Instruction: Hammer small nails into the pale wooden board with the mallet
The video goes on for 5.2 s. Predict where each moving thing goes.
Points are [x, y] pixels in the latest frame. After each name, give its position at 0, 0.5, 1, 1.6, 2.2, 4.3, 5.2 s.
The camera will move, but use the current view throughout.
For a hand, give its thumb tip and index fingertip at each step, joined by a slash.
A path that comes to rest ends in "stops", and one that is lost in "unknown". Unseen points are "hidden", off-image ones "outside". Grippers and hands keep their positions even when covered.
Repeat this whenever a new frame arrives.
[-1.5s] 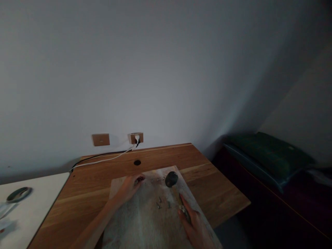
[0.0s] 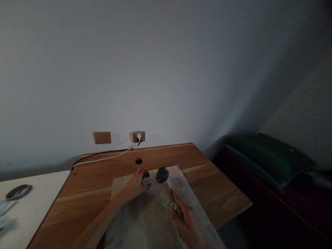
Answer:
mallet with black head and pale handle: [169, 193] [175, 199] [177, 197] [175, 199] [174, 199] [181, 204] [148, 193]
left hand: [146, 184]/[148, 178] [160, 200]/[165, 205] [153, 196]/[157, 201] [138, 183]/[141, 184] [141, 185]/[141, 185] [134, 183]/[137, 181] [132, 186]/[137, 177]
right hand: [170, 206]/[169, 191] [179, 212]/[176, 198] [180, 209]/[179, 200] [180, 213]/[177, 199] [180, 213]/[176, 200] [185, 218]/[182, 206] [151, 206]/[149, 189]

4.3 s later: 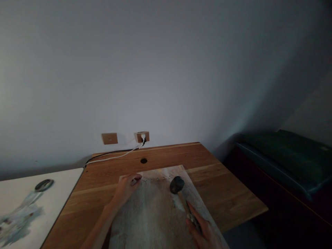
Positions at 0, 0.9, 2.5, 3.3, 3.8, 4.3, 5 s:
mallet with black head and pale handle: [184, 203] [152, 191] hidden [150, 195] [147, 194] [153, 197] [170, 230]
left hand: [138, 181]/[142, 179] [137, 184]/[141, 175] [157, 201]/[160, 204] [131, 187]/[137, 186] [131, 189]/[135, 174] [136, 192]/[135, 172] [136, 186]/[136, 176]
right hand: [188, 218]/[186, 206] [153, 203]/[152, 187] unknown

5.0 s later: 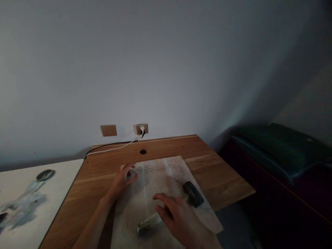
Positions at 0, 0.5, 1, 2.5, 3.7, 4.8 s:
mallet with black head and pale handle: [169, 210] [178, 196] stops
pale wooden board: [158, 195] [158, 195] [158, 195] [164, 196] [205, 177] [167, 194]
left hand: [136, 174]/[136, 165] [135, 173]/[135, 164] [134, 171]/[133, 166] [123, 221]/[122, 207] [199, 224]/[197, 199] [141, 177]/[138, 168]

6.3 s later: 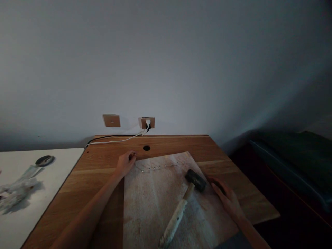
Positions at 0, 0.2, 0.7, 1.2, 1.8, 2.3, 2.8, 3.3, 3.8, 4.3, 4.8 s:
pale wooden board: [170, 200] [170, 200] [168, 203] [170, 205] [163, 202] [158, 199] [154, 199] [155, 197] [159, 193] [157, 194] [156, 194]
left hand: [135, 156]/[137, 155] [134, 155]/[135, 155] [138, 154]/[140, 153] [141, 153]/[142, 152] [130, 156]/[129, 156] [130, 152]/[131, 150] [125, 154]/[126, 154] [128, 153]/[128, 152] [130, 150]/[131, 149] [139, 152]/[140, 151] [139, 164]/[142, 159]
right hand: [213, 183]/[209, 179] [215, 183]/[210, 181] [216, 183]/[212, 181] [214, 184]/[208, 180] [198, 178]/[194, 171] [197, 186]/[193, 178] [193, 178]/[187, 172] [193, 176]/[187, 171] [195, 173]/[188, 166] [199, 169]/[192, 162] [174, 153]/[173, 151]

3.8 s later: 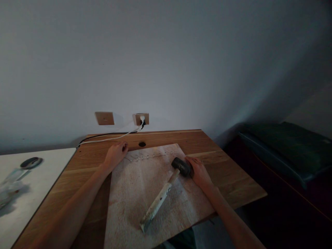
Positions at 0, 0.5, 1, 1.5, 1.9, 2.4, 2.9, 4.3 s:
left hand: [126, 147]/[127, 146] [134, 148]/[136, 147] [135, 159]/[138, 154] [134, 157]/[138, 158] [135, 157]/[139, 159] [137, 156]/[138, 159] [145, 164]/[145, 163] [149, 161]/[145, 162]
right hand: [190, 164]/[184, 159] [194, 159]/[187, 154] [169, 147]/[169, 145] [170, 149]/[171, 148] [170, 150]/[170, 148] [162, 152]/[163, 154] [166, 150]/[164, 148] [160, 154]/[160, 154]

